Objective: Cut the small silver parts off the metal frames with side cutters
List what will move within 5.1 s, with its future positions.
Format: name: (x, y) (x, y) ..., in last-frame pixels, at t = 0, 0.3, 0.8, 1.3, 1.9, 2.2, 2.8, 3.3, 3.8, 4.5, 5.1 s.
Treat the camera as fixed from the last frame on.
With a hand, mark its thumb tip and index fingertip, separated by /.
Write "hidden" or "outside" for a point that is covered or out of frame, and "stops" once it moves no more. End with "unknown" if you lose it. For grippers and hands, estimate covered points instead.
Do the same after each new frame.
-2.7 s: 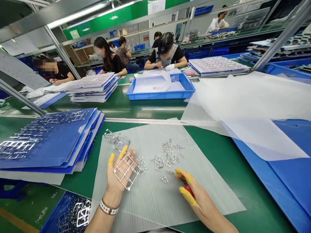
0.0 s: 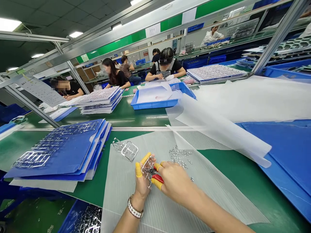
red-handled side cutters: (156, 175) (155, 175) (155, 174) (154, 174) (154, 173) (154, 173) (154, 174) (164, 170) (163, 169) (161, 168) (166, 174)
right hand: (154, 176)/(157, 172) (155, 176)/(157, 171) (156, 174)/(158, 170) (155, 176)/(156, 168) (155, 173)/(157, 167) (154, 174)/(156, 167) (157, 175)/(157, 171) (165, 170)/(168, 168) (164, 170)/(167, 168) (161, 169)/(165, 166) (167, 175)/(170, 171)

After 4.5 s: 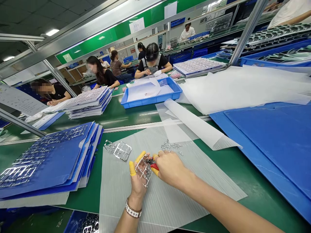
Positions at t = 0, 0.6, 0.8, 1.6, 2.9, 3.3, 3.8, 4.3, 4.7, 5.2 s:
red-handled side cutters: (154, 164) (159, 170) (158, 170) (157, 171) (162, 155) (162, 158) (166, 157) (155, 196) (153, 170) (152, 171)
silver grid frame of small parts: (144, 170) (142, 168) (143, 167) (141, 167) (148, 166) (157, 168) (159, 162) (146, 169) stops
left hand: (131, 159)/(145, 153) (127, 156)/(142, 150) (128, 156)/(142, 151) (126, 158)/(140, 151) (153, 175)/(145, 150) (163, 174)/(155, 155) (146, 165)/(138, 150) (133, 156)/(149, 153) (131, 158)/(147, 154) (131, 158)/(146, 154)
right hand: (153, 166)/(157, 162) (160, 171)/(162, 166) (159, 171)/(162, 166) (158, 172)/(160, 168) (154, 157)/(159, 159) (154, 161)/(156, 159) (158, 159)/(159, 156) (156, 192)/(146, 184) (154, 171)/(155, 167) (151, 172)/(154, 166)

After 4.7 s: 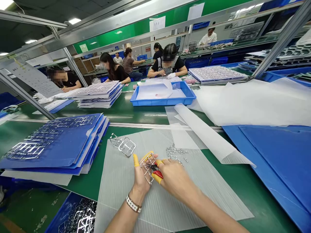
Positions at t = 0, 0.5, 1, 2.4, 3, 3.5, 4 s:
red-handled side cutters: (157, 171) (155, 171) (162, 165) (163, 170) (162, 169) (162, 169) (160, 174)
right hand: (157, 172)/(159, 168) (155, 172)/(157, 166) (160, 166)/(164, 164) (162, 172)/(167, 169) (162, 171)/(167, 168) (162, 170)/(166, 168) (160, 175)/(164, 171)

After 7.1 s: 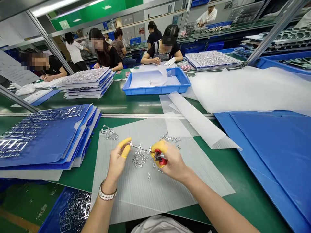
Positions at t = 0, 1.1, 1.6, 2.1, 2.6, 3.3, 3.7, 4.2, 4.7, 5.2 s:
red-handled side cutters: (160, 158) (143, 162) (141, 162) (142, 162) (147, 156) (147, 155) (147, 159) (144, 164) stops
silver grid frame of small parts: (141, 149) (136, 158) (135, 158) (136, 158) (136, 160) (137, 159) (134, 157) stops
left hand: (129, 147)/(130, 141) (119, 148)/(135, 140) (120, 149)/(135, 140) (120, 149)/(135, 140) (118, 148)/(135, 140) (121, 147)/(137, 140) (117, 145)/(134, 138) (117, 145)/(132, 137) (117, 146)/(131, 136) (114, 146)/(129, 136)
right hand: (157, 154)/(151, 153) (142, 164)/(145, 159) (140, 164)/(144, 160) (141, 164)/(145, 160) (146, 159)/(150, 155) (146, 156)/(149, 153) (147, 161)/(150, 157) (145, 165)/(148, 161) stops

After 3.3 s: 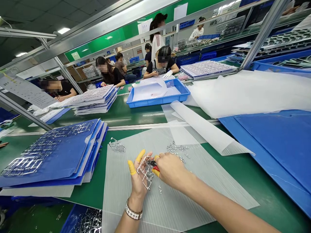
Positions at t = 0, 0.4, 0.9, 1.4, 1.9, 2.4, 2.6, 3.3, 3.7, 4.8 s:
red-handled side cutters: (155, 166) (156, 170) (153, 176) (153, 176) (153, 176) (157, 168) (157, 168) (163, 155) (164, 158) (152, 170)
silver grid frame of small parts: (146, 171) (143, 168) (144, 168) (144, 167) (142, 167) (144, 168) (144, 168) (146, 168) (148, 155) (144, 168)
left hand: (129, 159)/(145, 151) (125, 157)/(141, 149) (126, 156)/(139, 148) (125, 158)/(138, 148) (123, 157)/(136, 147) (125, 156)/(138, 147) (125, 157)/(138, 147) (134, 169)/(139, 151) (144, 178)/(136, 155) (129, 155)/(145, 151)
right hand: (155, 167)/(157, 164) (156, 173)/(159, 168) (154, 177)/(157, 173) (154, 178)/(157, 173) (155, 177)/(157, 174) (157, 169)/(160, 166) (157, 169)/(161, 166) (154, 158)/(158, 162) (154, 159)/(157, 159) (152, 171)/(152, 164)

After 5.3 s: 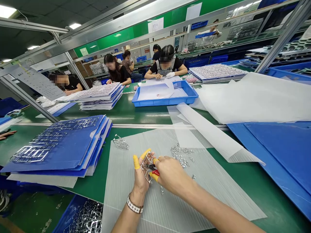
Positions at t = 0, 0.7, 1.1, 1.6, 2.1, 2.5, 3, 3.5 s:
red-handled side cutters: (155, 170) (159, 163) (159, 164) (163, 168) (161, 167) (161, 167) (159, 174) (156, 174)
left hand: (135, 155)/(149, 151) (134, 155)/(151, 151) (136, 155)/(152, 152) (130, 152)/(147, 149) stops
right hand: (154, 171)/(157, 168) (157, 164)/(161, 161) (158, 165)/(161, 162) (163, 169)/(166, 166) (161, 169)/(164, 165) (160, 169)/(164, 166) (159, 174)/(163, 171) (156, 175)/(160, 171)

